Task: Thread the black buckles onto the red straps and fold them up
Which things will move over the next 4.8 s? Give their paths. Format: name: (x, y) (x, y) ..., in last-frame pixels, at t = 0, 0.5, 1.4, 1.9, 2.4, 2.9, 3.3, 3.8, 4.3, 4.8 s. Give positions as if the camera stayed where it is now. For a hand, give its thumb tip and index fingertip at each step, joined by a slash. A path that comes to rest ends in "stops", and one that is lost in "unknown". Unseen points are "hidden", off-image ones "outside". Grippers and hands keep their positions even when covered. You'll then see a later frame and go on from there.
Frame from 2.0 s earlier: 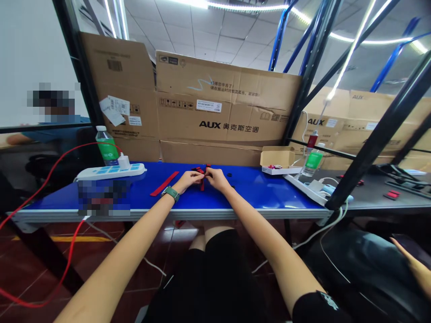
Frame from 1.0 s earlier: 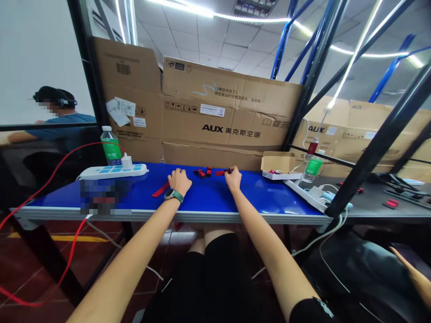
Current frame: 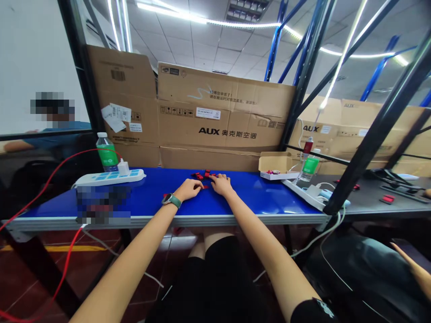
red strap: (195, 189) (207, 190) (210, 191) (198, 191) (207, 188) (210, 195) (211, 200) (198, 191) (232, 192) (232, 192)
left hand: (200, 188)/(204, 190) (196, 191)/(206, 190) (203, 186)/(205, 176) (193, 175)/(190, 173) (191, 180)/(187, 180) (193, 180)/(190, 180) (193, 181)/(190, 181) (188, 178)/(184, 179) (193, 176)/(194, 180) (199, 178)/(200, 183)
right hand: (214, 182)/(212, 177) (218, 184)/(213, 180) (215, 175)/(213, 179) (207, 188)/(207, 186) (211, 188)/(208, 186) (206, 189)/(208, 188) (205, 192)/(205, 183) (200, 192)/(195, 189) (207, 178)/(206, 178) (204, 182)/(203, 182)

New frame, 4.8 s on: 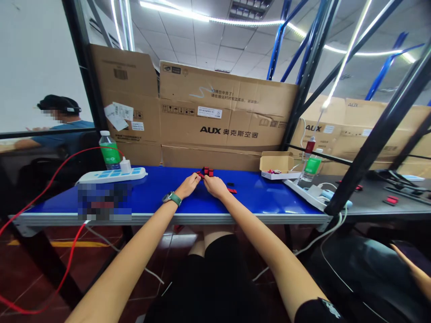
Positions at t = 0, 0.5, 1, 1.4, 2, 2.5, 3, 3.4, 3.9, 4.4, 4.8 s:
red strap: (232, 191) (209, 182) (207, 181) (204, 179) (205, 179) (204, 179) (199, 180) (198, 181) (208, 190) (201, 191) (201, 187)
black buckle: (230, 185) (230, 185) (230, 185) (230, 185) (230, 185) (230, 185) (230, 185) (230, 185) (223, 181) (216, 176) (212, 177)
left hand: (200, 177)/(200, 181) (201, 183)/(202, 179) (203, 184)/(203, 179) (201, 184)/(203, 179) (203, 180)/(205, 177) (201, 179)/(199, 179) (187, 178)/(188, 175) (185, 180)/(184, 177) (204, 189)/(204, 190) (209, 189)/(208, 190) (206, 190)/(207, 188)
right hand: (204, 181)/(204, 181) (202, 181)/(200, 178) (203, 180)/(203, 179) (205, 180)/(204, 178) (205, 179)/(208, 176) (201, 187)/(200, 175) (206, 183)/(203, 180) (207, 183)/(205, 180) (229, 183)/(228, 179) (215, 177)/(215, 175) (213, 177)/(212, 175)

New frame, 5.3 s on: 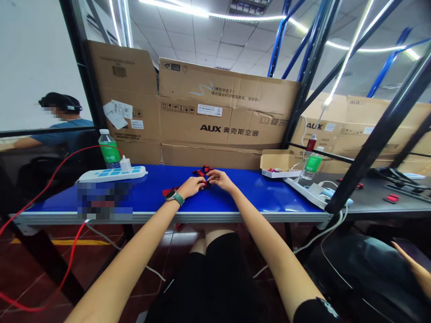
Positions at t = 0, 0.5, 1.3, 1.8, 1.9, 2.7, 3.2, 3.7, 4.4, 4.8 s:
left hand: (204, 184)/(206, 187) (205, 184)/(205, 187) (207, 188)/(204, 183) (204, 188)/(202, 184) (205, 188)/(203, 184) (202, 174)/(200, 176) (203, 178)/(204, 175) (204, 180)/(205, 178) (202, 178)/(201, 179) (203, 175)/(202, 173)
right hand: (209, 183)/(207, 176) (207, 183)/(207, 179) (208, 182)/(210, 182) (221, 173)/(222, 173) (217, 173)/(217, 173) (206, 176)/(203, 178) (206, 179)/(205, 181) (207, 181)/(207, 183) (203, 176)/(203, 182) (205, 177)/(206, 175)

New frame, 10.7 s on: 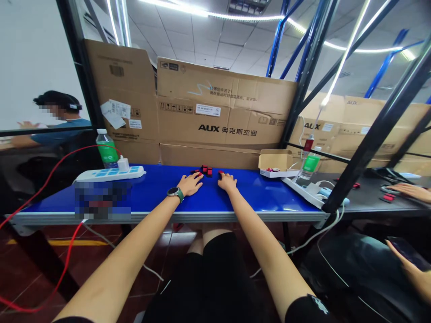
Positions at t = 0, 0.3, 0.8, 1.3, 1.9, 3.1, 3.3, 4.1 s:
left hand: (201, 183)/(204, 177) (201, 178)/(200, 175) (206, 176)/(205, 173) (201, 181)/(201, 178) (197, 182)/(199, 178) (193, 180)/(191, 176) (193, 180)/(191, 176) (192, 180)/(198, 176)
right hand: (219, 180)/(221, 174) (217, 180)/(218, 171) (212, 181)/(210, 175) (211, 181)/(211, 177) (217, 179)/(214, 175) (220, 179)/(222, 176) (221, 179)/(222, 176) (214, 179)/(207, 173)

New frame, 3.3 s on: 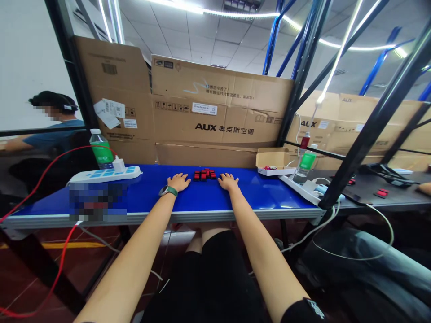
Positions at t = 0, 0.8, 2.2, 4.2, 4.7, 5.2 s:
left hand: (191, 179)/(188, 175) (190, 180)/(196, 175) (199, 180)/(200, 177) (205, 186)/(204, 179) (204, 187)/(202, 182) (205, 188)/(203, 182)
right hand: (219, 178)/(220, 175) (212, 178)/(205, 172) (207, 177)/(206, 176) unknown

